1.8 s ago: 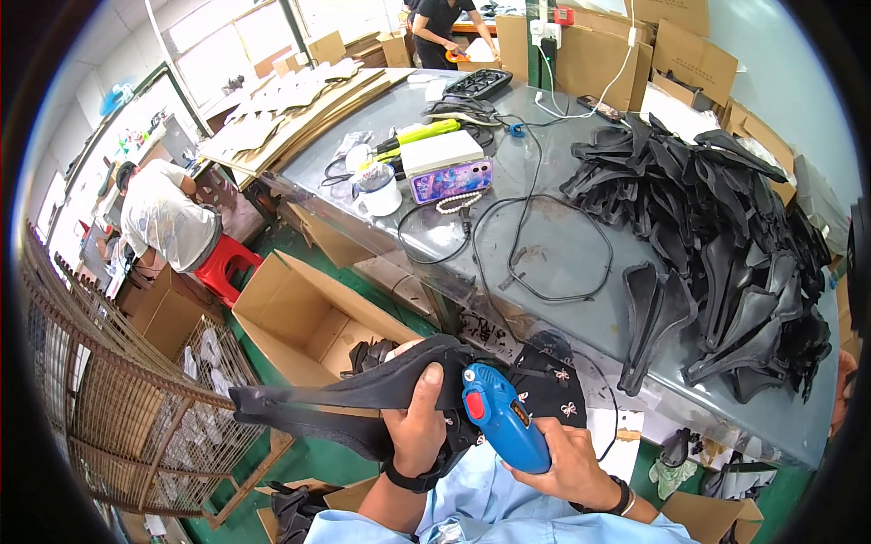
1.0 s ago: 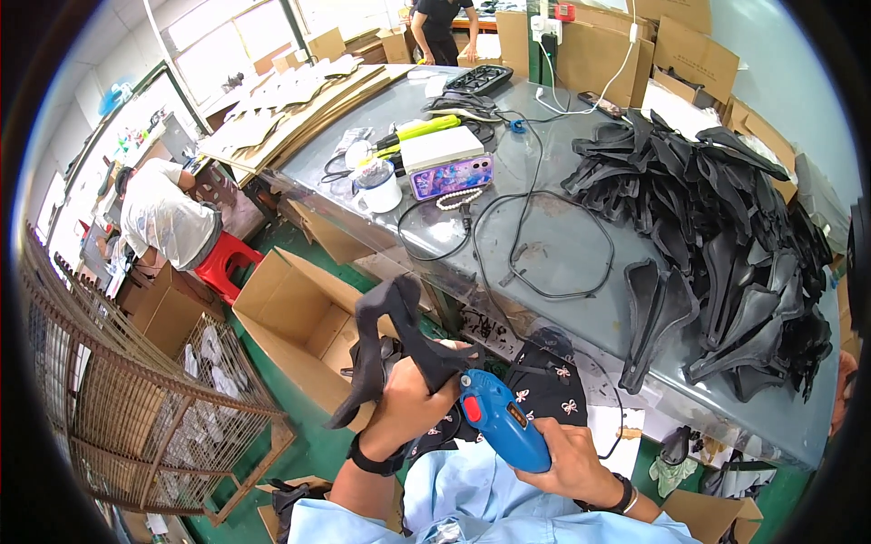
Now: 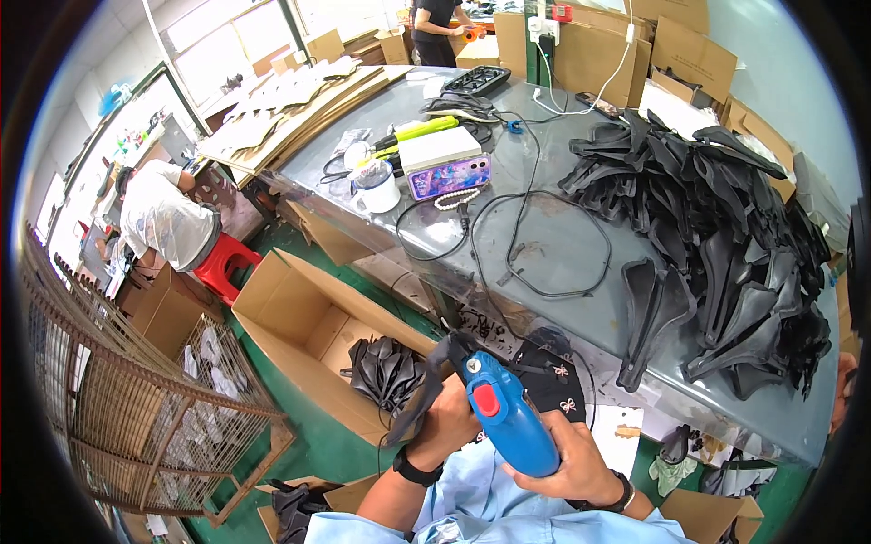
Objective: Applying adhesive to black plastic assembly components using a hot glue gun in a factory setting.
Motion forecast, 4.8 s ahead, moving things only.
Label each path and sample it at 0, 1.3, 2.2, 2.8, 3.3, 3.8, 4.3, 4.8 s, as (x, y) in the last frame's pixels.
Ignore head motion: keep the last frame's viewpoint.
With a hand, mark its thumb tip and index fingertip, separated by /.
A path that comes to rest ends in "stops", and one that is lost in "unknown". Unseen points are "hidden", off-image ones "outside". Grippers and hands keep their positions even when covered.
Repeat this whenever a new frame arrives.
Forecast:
black saddle-shaped cover: (430, 381) (388, 408) (363, 379) (391, 358) (414, 376) (421, 386) (422, 386) (442, 391)
left hand: (497, 398)/(496, 379) (442, 369)/(440, 342) (459, 396)/(471, 375) (436, 348)/(436, 313) (416, 351)/(393, 322) (435, 368)/(414, 341) (450, 374)/(444, 345) (465, 408)/(479, 368)
right hand: (503, 477)/(527, 430) (515, 467)/(539, 423) (543, 472)/(546, 434) (528, 460)/(537, 425) (510, 465)/(530, 429) (501, 467)/(526, 430) (521, 456)/(534, 419) (520, 468)/(532, 424)

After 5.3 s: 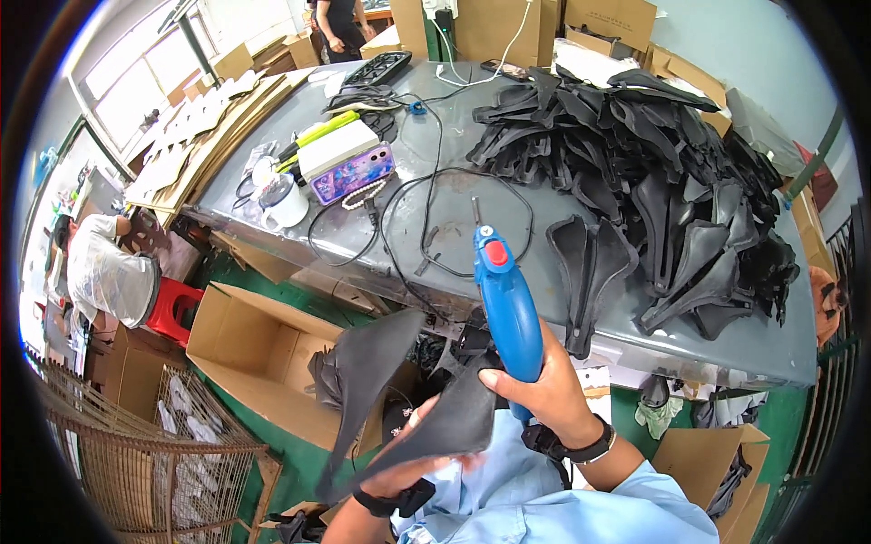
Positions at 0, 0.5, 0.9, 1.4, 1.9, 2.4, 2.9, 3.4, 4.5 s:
blue handheld power tool: (508, 305) (471, 399) (463, 402) (453, 409) (490, 389) (538, 383) (596, 297) (558, 324) (483, 378)
black saddle-shaped cover: (408, 397) (311, 374) (316, 377) (340, 351) (341, 371) (341, 371) (341, 371) (341, 371) hidden
black saddle-shaped cover: (589, 269) (589, 269) (589, 269) (589, 269) (589, 269) (593, 267) (515, 341) (462, 394) (376, 382)
left hand: (460, 453)/(459, 395) (314, 382)/(322, 358) (322, 391)/(325, 365) (363, 373)/(361, 355) (346, 356)/(350, 356) (562, 338)/(558, 334) (491, 431)/(495, 407) (439, 364)/(420, 347) (375, 371)/(372, 345)
right hand: (480, 379)/(502, 335) (485, 441)/(497, 404) (486, 442)/(492, 407) (480, 448)/(485, 413) (497, 432)/(515, 395) (520, 426)/(551, 392) (563, 334)/(589, 323) (522, 383)/(550, 353) (471, 444)/(508, 392)

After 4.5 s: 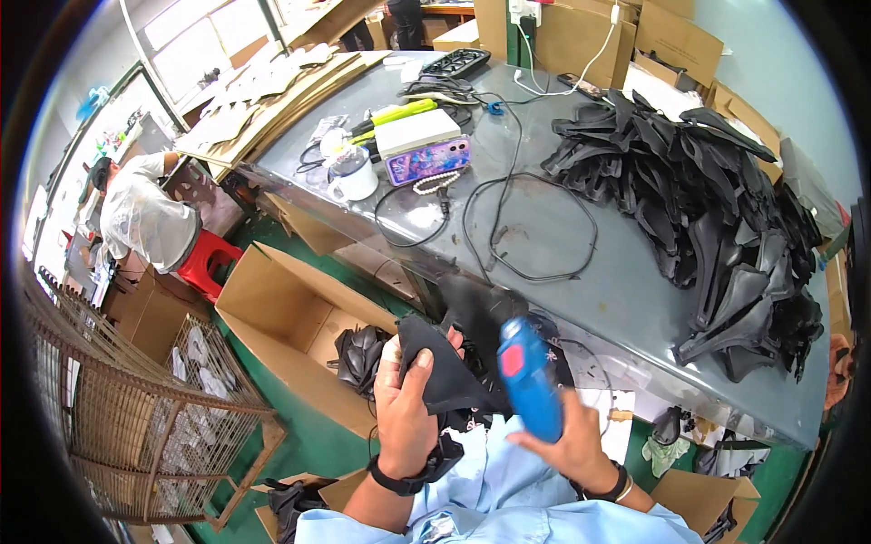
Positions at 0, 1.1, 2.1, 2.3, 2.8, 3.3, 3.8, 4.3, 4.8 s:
blue handheld power tool: (529, 378) (539, 334) (492, 411) (487, 412) (505, 407) (499, 409) (494, 416) (500, 412) (495, 417)
black saddle-shaped cover: (456, 360) (502, 412) (360, 403) (367, 407) (349, 394) (344, 398) (345, 407) (332, 384) (389, 344)
left hand: (433, 354)/(433, 328) (488, 395)/(488, 376) (372, 392)/(382, 333) (379, 398)/(387, 339) (381, 361)/(408, 330) (413, 364)/(405, 335) (407, 370)/(389, 339) (434, 368)/(429, 344) (454, 379)/(464, 349)
right hand: (506, 440)/(550, 395) (506, 415)/(553, 355) (479, 473)/(517, 421) (475, 475)/(513, 420) (501, 458)/(532, 414) (501, 455)/(529, 416) (497, 464)/(522, 421) (501, 464)/(529, 418) (496, 471)/(522, 423)

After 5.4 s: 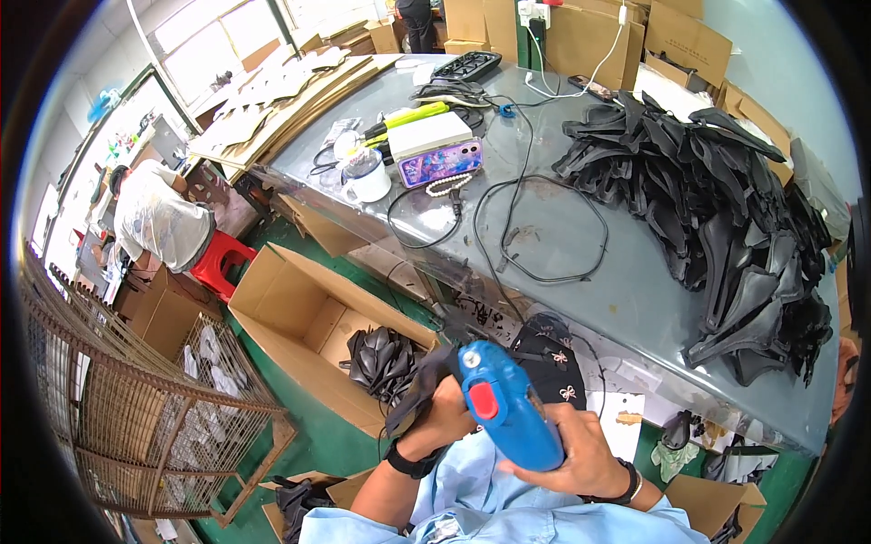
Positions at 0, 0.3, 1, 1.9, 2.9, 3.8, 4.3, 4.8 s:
blue handheld power tool: (510, 407) (502, 404) (509, 406) (522, 414) (509, 408) (499, 402) (501, 410) (546, 335)
black saddle-shaped cover: (423, 385) (423, 379) (396, 412) (350, 375) (405, 366) (414, 382) (436, 380) (490, 430)
left hand: (499, 404)/(501, 376) (445, 371)/(479, 330) (433, 356)/(420, 328) (455, 378)/(462, 359) (397, 338)/(377, 307) (435, 359)/(413, 330) (469, 381)/(468, 343) (525, 433)/(530, 392)
right hand: (503, 471)/(532, 414) (500, 467)/(519, 415) (508, 466)/(535, 412) (544, 456)/(552, 417) (519, 452)/(537, 414) (511, 447)/(529, 408) (516, 454)/(531, 415) (530, 400)/(552, 357)

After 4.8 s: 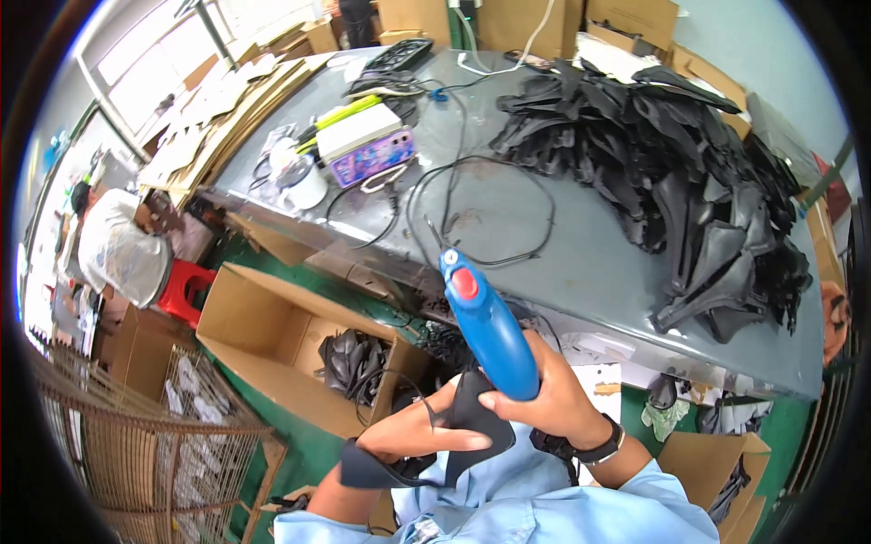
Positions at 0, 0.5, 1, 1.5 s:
blue handheld power tool: (490, 326) (498, 350) (482, 387) (490, 391)
black saddle-shaped cover: (449, 432) (376, 355) (342, 366) (326, 353)
left hand: (485, 431)/(488, 384) (367, 371)/(386, 340) (339, 389)/(347, 354) (334, 367)/(344, 340)
right hand: (483, 397)/(501, 348) (482, 415)/(519, 364) (480, 443)/(509, 393) (513, 429)/(520, 391)

